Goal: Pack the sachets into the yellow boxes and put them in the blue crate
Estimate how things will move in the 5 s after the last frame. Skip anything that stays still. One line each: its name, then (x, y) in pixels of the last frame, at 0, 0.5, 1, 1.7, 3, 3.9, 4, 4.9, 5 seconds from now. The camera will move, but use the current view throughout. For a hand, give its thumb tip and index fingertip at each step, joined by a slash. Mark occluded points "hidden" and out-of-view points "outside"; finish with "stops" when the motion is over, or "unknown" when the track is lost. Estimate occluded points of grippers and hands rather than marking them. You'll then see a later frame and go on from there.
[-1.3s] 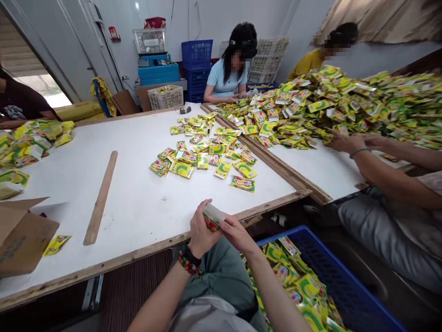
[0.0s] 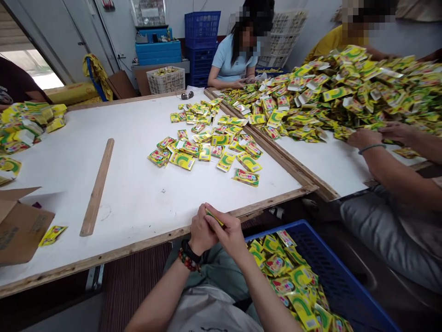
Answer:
yellow sachet box: (245, 177) (245, 177) (248, 175) (207, 216) (245, 252) hidden hidden hidden hidden
yellow sachet box: hidden hidden hidden hidden (253, 188) (209, 218) stops
left hand: (219, 220)/(211, 208) (221, 228)/(213, 210) (215, 215)/(216, 211) (217, 218)/(203, 205) (228, 233)/(216, 207) (218, 221)/(205, 200) (218, 223)/(207, 205) (212, 218)/(211, 213) (212, 219)/(211, 214)
right hand: (208, 217)/(202, 205) (214, 226)/(203, 214) (248, 184)/(240, 166) (215, 208)/(212, 213) (233, 225)/(227, 219) (215, 214)/(210, 196) (213, 213)/(211, 197) (206, 223)/(198, 209) (206, 223)/(198, 210)

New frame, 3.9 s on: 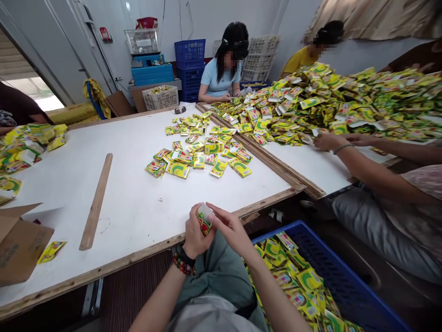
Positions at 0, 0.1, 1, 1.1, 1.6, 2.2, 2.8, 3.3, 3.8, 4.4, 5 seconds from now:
yellow sachet box: (240, 168) (240, 168) (240, 168) (240, 168) (240, 168) (202, 211) (204, 218) (205, 217) hidden hidden hidden
yellow sachet box: (219, 168) (219, 168) (219, 168) (219, 168) (219, 168) (219, 168) (219, 168) (219, 168) (219, 168) (188, 220) (191, 206)
left hand: (213, 224)/(200, 204) (214, 226)/(202, 209) (208, 221)/(207, 217) (208, 222)/(207, 217) (216, 223)/(211, 211) (210, 216)/(198, 196) (214, 222)/(205, 205) (213, 220)/(208, 210) (195, 212)/(194, 206) (193, 214)/(176, 200) (177, 210)/(171, 194)
right hand: (209, 215)/(204, 200) (208, 215)/(205, 202) (202, 225)/(194, 213) (201, 226)/(194, 214) (247, 207)/(248, 202) (212, 221)/(208, 201) (204, 218)/(199, 210) (200, 219)/(195, 204) (222, 211)/(216, 197) (192, 211)/(187, 197) (185, 222)/(182, 197)

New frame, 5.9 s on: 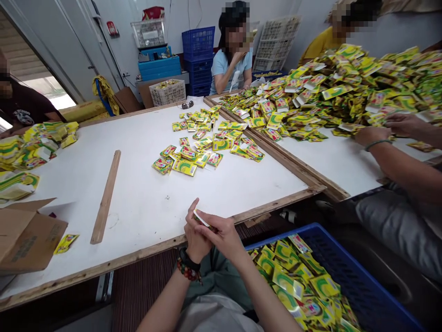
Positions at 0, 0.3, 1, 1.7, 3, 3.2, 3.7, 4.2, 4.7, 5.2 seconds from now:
yellow sachet box: (202, 219) (197, 217) (211, 230) hidden hidden hidden hidden hidden hidden hidden
yellow sachet box: hidden hidden hidden hidden (211, 232) (203, 224) (213, 222) (216, 222) hidden hidden
yellow sachet box: hidden hidden hidden (168, 163) (158, 191) stops
left hand: (210, 221)/(196, 205) (205, 218)/(199, 212) (215, 228)/(205, 210) (176, 164)/(170, 157) (220, 233)/(204, 209) (214, 226)/(197, 207) (221, 228)/(209, 216) (222, 223)/(214, 212) (225, 228)/(218, 211) (228, 225)/(221, 205)
right hand: (199, 225)/(193, 212) (194, 221)/(188, 211) (221, 224)/(210, 214) (246, 142)/(250, 136) (211, 213)/(211, 207) (210, 221)/(206, 205) (207, 220)/(203, 207) (213, 218)/(207, 206) (254, 224)/(254, 212) (253, 198)/(242, 189)

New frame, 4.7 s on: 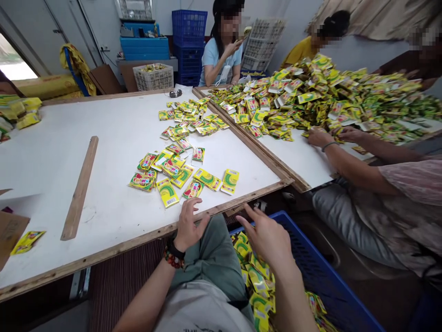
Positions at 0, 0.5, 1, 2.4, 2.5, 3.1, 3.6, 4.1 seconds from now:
yellow sachet box: (229, 182) (227, 185) (204, 214) (200, 211) (201, 206) hidden hidden hidden
yellow sachet box: (207, 179) (207, 179) (207, 179) (207, 179) (207, 179) (203, 176) (210, 213) (200, 209)
left hand: (209, 217)/(203, 201) (212, 214)/(206, 195) (211, 219)/(200, 205) (208, 216)/(204, 202) (209, 217)/(205, 201) (200, 208)/(200, 198) (219, 223)/(205, 196) (207, 215)/(197, 201)
right hand: (235, 212)/(235, 201) (235, 188)/(225, 180) (202, 210)/(198, 197) (196, 211)/(187, 201) (198, 213)/(189, 201) (220, 184)/(206, 175) (218, 197)/(210, 193) (203, 203)/(202, 188)

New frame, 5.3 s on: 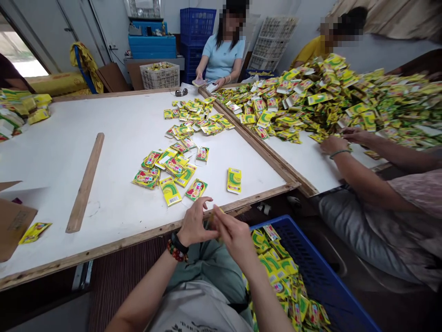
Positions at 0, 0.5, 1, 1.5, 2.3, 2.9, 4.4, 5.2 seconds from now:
yellow sachet box: (234, 181) (234, 174) (207, 206) (209, 209) hidden hidden hidden hidden
yellow sachet box: (196, 190) (196, 190) (196, 190) (196, 190) (199, 190) (208, 203) (246, 237) hidden
yellow sachet box: (170, 192) (170, 192) (170, 192) (170, 192) (170, 192) (170, 192) (169, 187) (201, 201)
left hand: (217, 222)/(211, 200) (208, 207)/(201, 188) (216, 212)/(204, 194) (216, 213)/(208, 197) (201, 200)/(192, 190) (217, 209)/(200, 187) (202, 202)/(190, 185) (207, 210)/(194, 187)
right hand: (220, 218)/(212, 207) (234, 182)/(226, 177) (211, 201)/(207, 191) (209, 202)/(205, 193) (253, 226)/(253, 214) (211, 207)/(203, 197) (241, 221)/(238, 212) (202, 202)/(198, 201)

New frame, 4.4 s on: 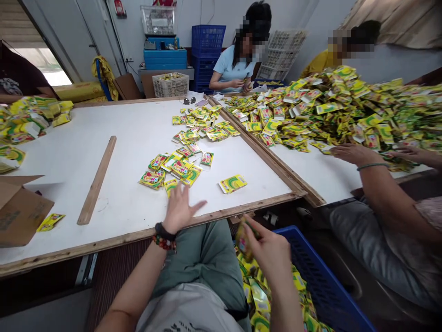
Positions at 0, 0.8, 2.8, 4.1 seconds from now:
yellow sachet box: (172, 187) (202, 202) hidden hidden
yellow sachet box: (152, 180) (152, 180) (200, 201) (212, 208)
left hand: (204, 203)/(192, 187) (207, 211)/(196, 188) (206, 203)/(196, 189) (219, 212)/(212, 201)
right hand: (241, 223)/(238, 215) (203, 202)/(200, 202) (202, 208)/(198, 193) (213, 200)/(209, 194)

